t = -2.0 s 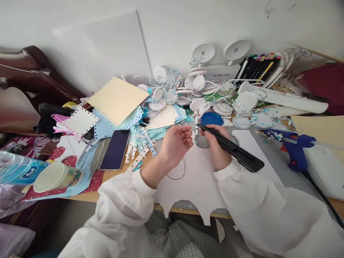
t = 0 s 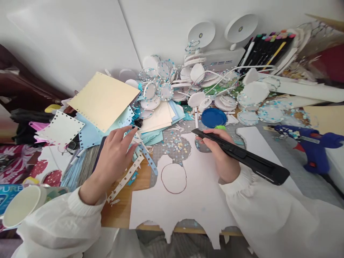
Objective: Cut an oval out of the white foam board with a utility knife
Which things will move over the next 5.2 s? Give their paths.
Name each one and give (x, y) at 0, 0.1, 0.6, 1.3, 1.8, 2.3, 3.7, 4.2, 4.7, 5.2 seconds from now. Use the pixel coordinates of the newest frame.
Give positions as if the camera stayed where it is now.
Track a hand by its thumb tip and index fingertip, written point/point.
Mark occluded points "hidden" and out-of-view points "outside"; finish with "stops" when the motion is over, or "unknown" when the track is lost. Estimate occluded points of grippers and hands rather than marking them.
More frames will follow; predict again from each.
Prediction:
black utility knife: (241, 156) (241, 156) (247, 158) (247, 187) (241, 186) (242, 184) (249, 183) (246, 182) (249, 173) (250, 178)
left hand: (139, 145)/(141, 134) (147, 154)/(149, 142) (166, 167)/(161, 162) (169, 163)/(169, 161) stops
right hand: (205, 138)/(205, 132) (205, 138)/(205, 132) (213, 135)/(211, 130) (195, 164)/(196, 159) (193, 165)/(194, 163) (194, 165)/(195, 165) (197, 169)/(200, 171) (195, 170)/(198, 173) (196, 169)/(200, 172) (196, 170)/(201, 174)

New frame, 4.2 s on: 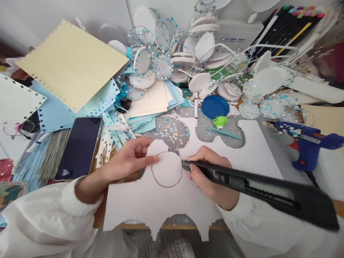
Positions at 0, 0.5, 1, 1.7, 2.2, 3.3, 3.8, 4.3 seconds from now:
black utility knife: (254, 186) (258, 175) (259, 181) (253, 188) (257, 197) (262, 173) (261, 205) (257, 215)
right hand: (191, 167)/(195, 171) (193, 166)/(197, 170) (192, 167)/(199, 173) (191, 168)/(195, 173) (193, 172)/(198, 176) (194, 182)/(196, 170) (191, 182)/(202, 184) (188, 186)/(204, 190)

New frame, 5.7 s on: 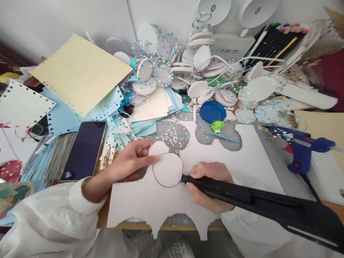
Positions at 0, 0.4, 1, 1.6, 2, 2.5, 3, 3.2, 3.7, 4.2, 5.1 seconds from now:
black utility knife: hidden (254, 165) (220, 176) (211, 194) (212, 194) (208, 201) (211, 201) (204, 201) (204, 203) (206, 201) (208, 195)
left hand: (163, 157)/(159, 156) (159, 171)/(160, 159) (155, 169)/(153, 157) (156, 169)/(153, 157) (155, 169)/(153, 155) (156, 169)/(153, 156) (156, 169)/(153, 157) (156, 169)/(153, 158) (156, 169)/(153, 158) (155, 169)/(152, 153) (149, 167)/(148, 161)

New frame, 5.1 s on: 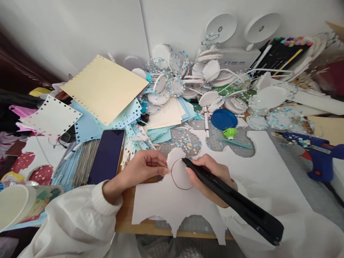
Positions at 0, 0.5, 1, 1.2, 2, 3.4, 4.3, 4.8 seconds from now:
black utility knife: (232, 199) (230, 205) (227, 210) (233, 203) (227, 197) (251, 166) (255, 167) (254, 162)
white foam board: (212, 187) (212, 186) (212, 186) (212, 185) (213, 185) (221, 183) (223, 189) (227, 195)
small white foam scrap: hidden hidden hidden hidden hidden (175, 150) (148, 133) (148, 133)
left hand: (170, 172)/(168, 166) (171, 171)/(168, 164) (172, 171)/(169, 163) (171, 168)/(168, 160) (172, 169)/(165, 159) (180, 154)/(171, 152) (161, 178)/(156, 174) (170, 172)/(160, 182)
right hand: (189, 170)/(194, 169) (188, 175)/(194, 172) (187, 179)/(193, 177) (190, 175)/(195, 170) (186, 174)/(193, 169) (211, 160)/(213, 164) (215, 154)/(215, 155) (218, 151)/(220, 140)

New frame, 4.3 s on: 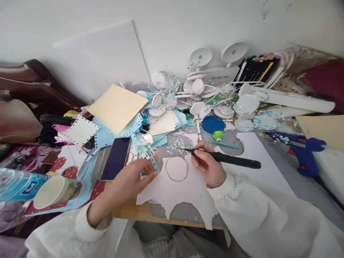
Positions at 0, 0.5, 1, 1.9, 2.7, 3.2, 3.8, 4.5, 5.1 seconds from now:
black utility knife: (226, 158) (221, 153) (214, 162) (211, 168) (213, 171) (209, 175) (216, 177) (213, 182) (203, 196)
white foam board: (207, 181) (202, 179) (194, 179) (189, 179) (190, 179) (191, 179) (190, 179) (194, 175) (194, 174)
left hand: (156, 171)/(153, 170) (160, 165)/(154, 174) (164, 173)/(156, 179) (165, 175)/(153, 179) (165, 176)/(153, 180) (165, 177)/(152, 179) (165, 176)/(153, 180) (162, 174)/(157, 176) (162, 175)/(160, 177)
right hand: (196, 150)/(197, 152) (195, 147)/(198, 139) (181, 155)/(183, 150) (179, 162)/(181, 157) (180, 164)/(181, 160) (178, 164)/(180, 160) (181, 166)/(182, 160) (184, 172)/(182, 161) (185, 187)/(178, 177)

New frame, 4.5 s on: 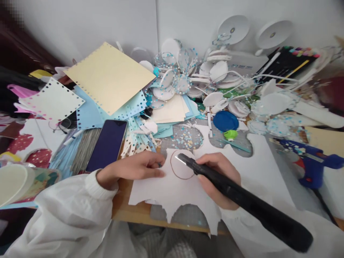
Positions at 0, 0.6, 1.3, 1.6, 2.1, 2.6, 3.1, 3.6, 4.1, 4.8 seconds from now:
black utility knife: (242, 197) (224, 210) (212, 216) (220, 218) (223, 218) (224, 221) (248, 205) (257, 184) (241, 175) (238, 203)
right hand: (197, 176)/(198, 163) (195, 192)/(191, 183) (192, 195)/(182, 190) (193, 196)/(185, 193) (200, 200)/(192, 196) (197, 199)/(187, 197) (205, 194)/(197, 195) (216, 186)/(208, 191) (203, 161)/(204, 155) (192, 181)/(193, 171)

